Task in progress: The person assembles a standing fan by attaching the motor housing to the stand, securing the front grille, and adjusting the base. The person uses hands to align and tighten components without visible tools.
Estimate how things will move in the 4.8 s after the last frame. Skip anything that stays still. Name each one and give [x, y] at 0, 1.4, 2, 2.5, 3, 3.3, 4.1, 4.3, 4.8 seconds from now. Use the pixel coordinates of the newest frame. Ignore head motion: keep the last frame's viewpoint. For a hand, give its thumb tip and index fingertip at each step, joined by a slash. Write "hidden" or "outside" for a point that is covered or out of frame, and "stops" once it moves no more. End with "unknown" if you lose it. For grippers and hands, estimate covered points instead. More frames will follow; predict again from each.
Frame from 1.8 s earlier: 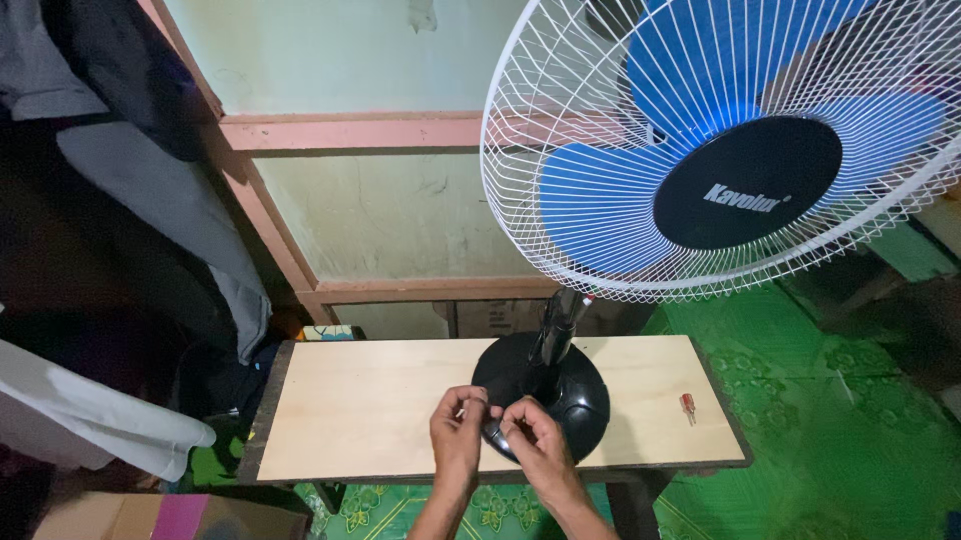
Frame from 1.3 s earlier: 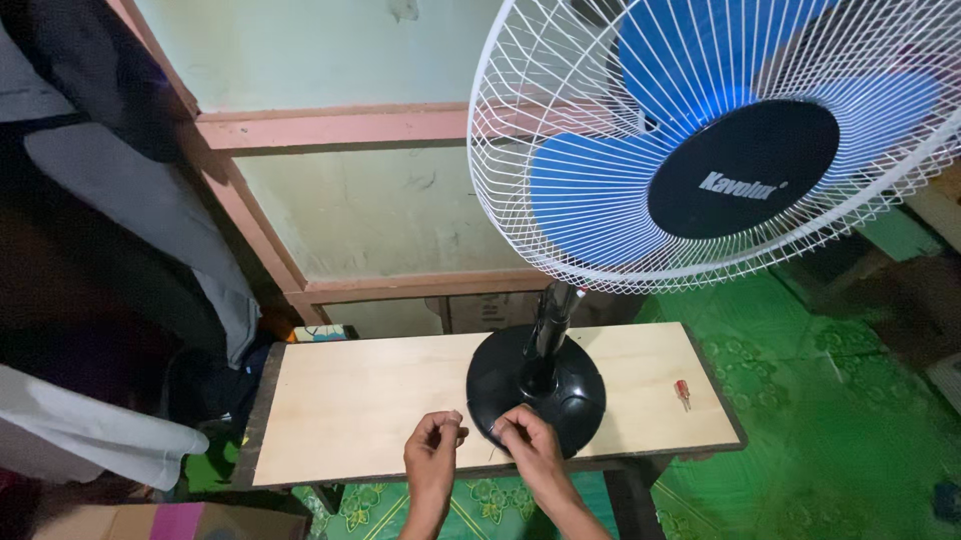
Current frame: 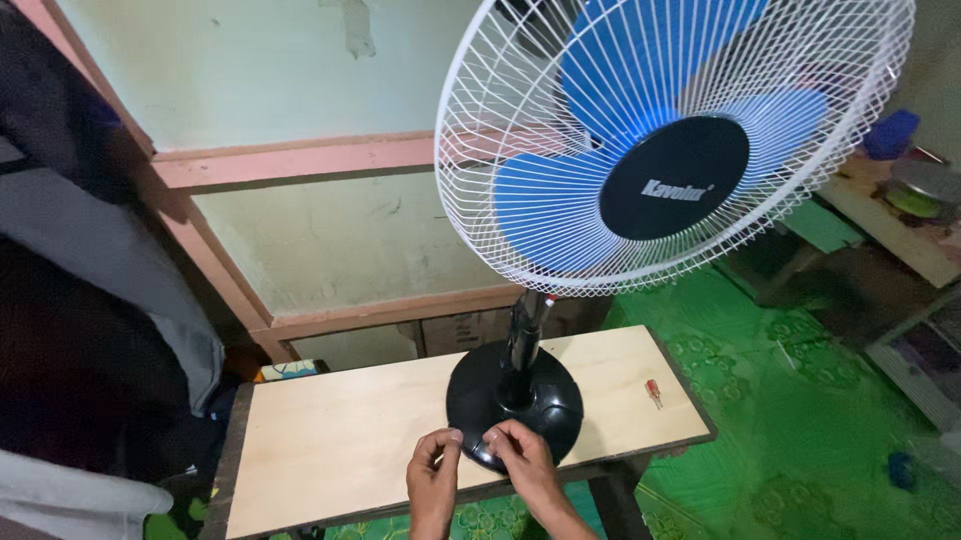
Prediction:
small red-handled screwdriver: [653, 391] [653, 391] [653, 391] [653, 391] [671, 386] [666, 391] [661, 395] [660, 392] [673, 388]
left hand: [454, 438]/[459, 439] [593, 418]/[587, 406] [633, 405]/[629, 400] [663, 421]/[655, 406] [683, 416]/[676, 394] [674, 434]/[666, 409] [655, 444]/[645, 427] [654, 446]/[645, 428] [651, 437]/[641, 422]
right hand: [492, 433]/[487, 441] [629, 398]/[626, 400] [667, 388]/[666, 391] [677, 388]/[678, 389] [669, 385]/[671, 387] [662, 391]/[666, 384] [658, 394]/[662, 389] [656, 393]/[660, 387] [666, 385]/[664, 382]

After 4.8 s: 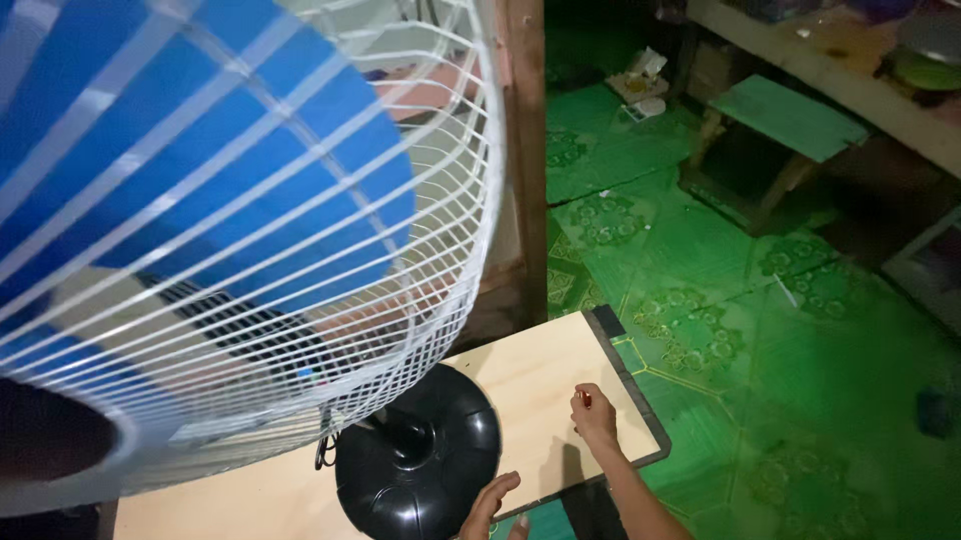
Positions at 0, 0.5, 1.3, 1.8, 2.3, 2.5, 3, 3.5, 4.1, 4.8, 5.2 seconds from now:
small red-handled screwdriver: [584, 399] [585, 403] [557, 402] [546, 394] [530, 389] [525, 393] [515, 410] [504, 412] [440, 432] [379, 435] [380, 420]
standing fan with blue blades and white grille: [45, 428] [45, 428] [45, 428] [45, 428] [45, 428] [45, 428] [45, 428] [45, 428] [45, 428] [77, 283] [99, 272]
left hand: [518, 510]/[513, 480] [499, 511]/[491, 479] [464, 515]/[462, 481] [449, 506]/[440, 473] [398, 513]/[384, 479] [377, 518]/[365, 482] [294, 534]/[295, 492] outside/[183, 510] outside/[96, 486] outside/[41, 461] outside/[14, 456]
right hand: [575, 396]/[576, 390] [573, 399]/[571, 393] [549, 400]/[541, 391] [540, 409]/[524, 393] [522, 409]/[505, 395] [506, 409]/[494, 398] [468, 413]/[460, 418] [439, 428]/[425, 426] [302, 483]/[316, 440] [175, 525]/[253, 465] [194, 483]/[242, 467]

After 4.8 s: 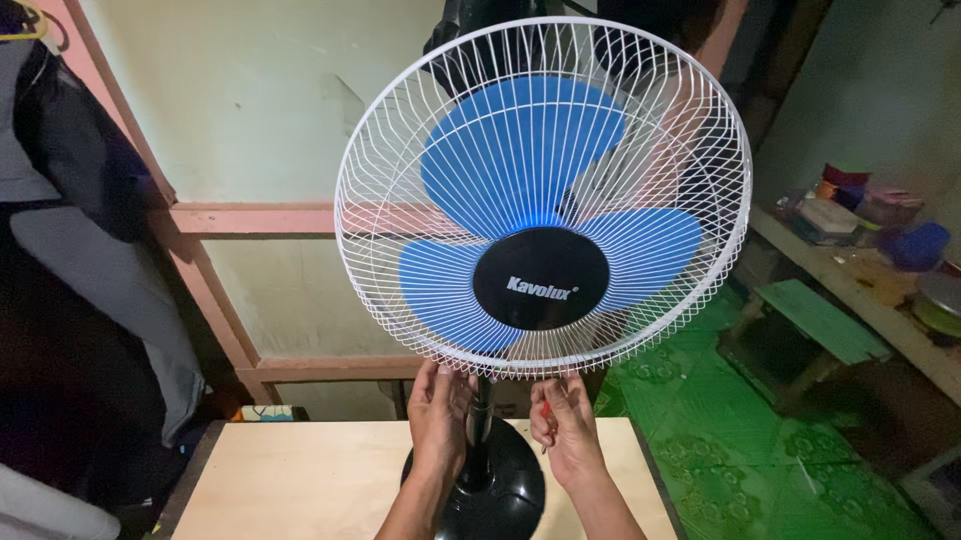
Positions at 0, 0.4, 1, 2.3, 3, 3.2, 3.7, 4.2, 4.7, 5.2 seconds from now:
small red-handled screwdriver: [545, 418] [544, 411] [543, 410] [579, 420] [571, 418] [571, 418] [576, 426] hidden hidden hidden
left hand: [446, 365]/[446, 350] [432, 359]/[435, 344] [429, 355]/[433, 346] [373, 336]/[389, 310] [421, 336]/[422, 320] [423, 334]/[427, 326] [420, 338]/[420, 324] [386, 352]/[381, 329] [381, 397]/[391, 381] [404, 430]/[405, 416]
right hand: [553, 381]/[552, 381] [553, 371]/[549, 379] [554, 372]/[552, 375] [589, 377]/[610, 360] [577, 370]/[603, 362] [578, 368]/[606, 361] [582, 376]/[608, 365] [562, 401]/[576, 390] [532, 438]/[524, 430] [516, 459]/[508, 448]

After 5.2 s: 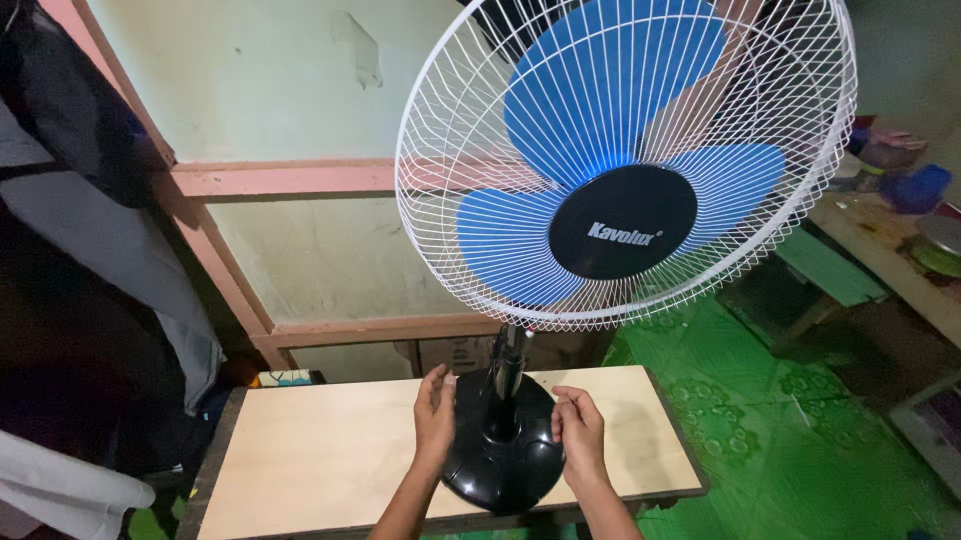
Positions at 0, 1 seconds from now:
left hand: [449, 380]/[446, 367] [477, 375]/[464, 363]
right hand: [562, 402]/[553, 392] [536, 388]/[527, 378]

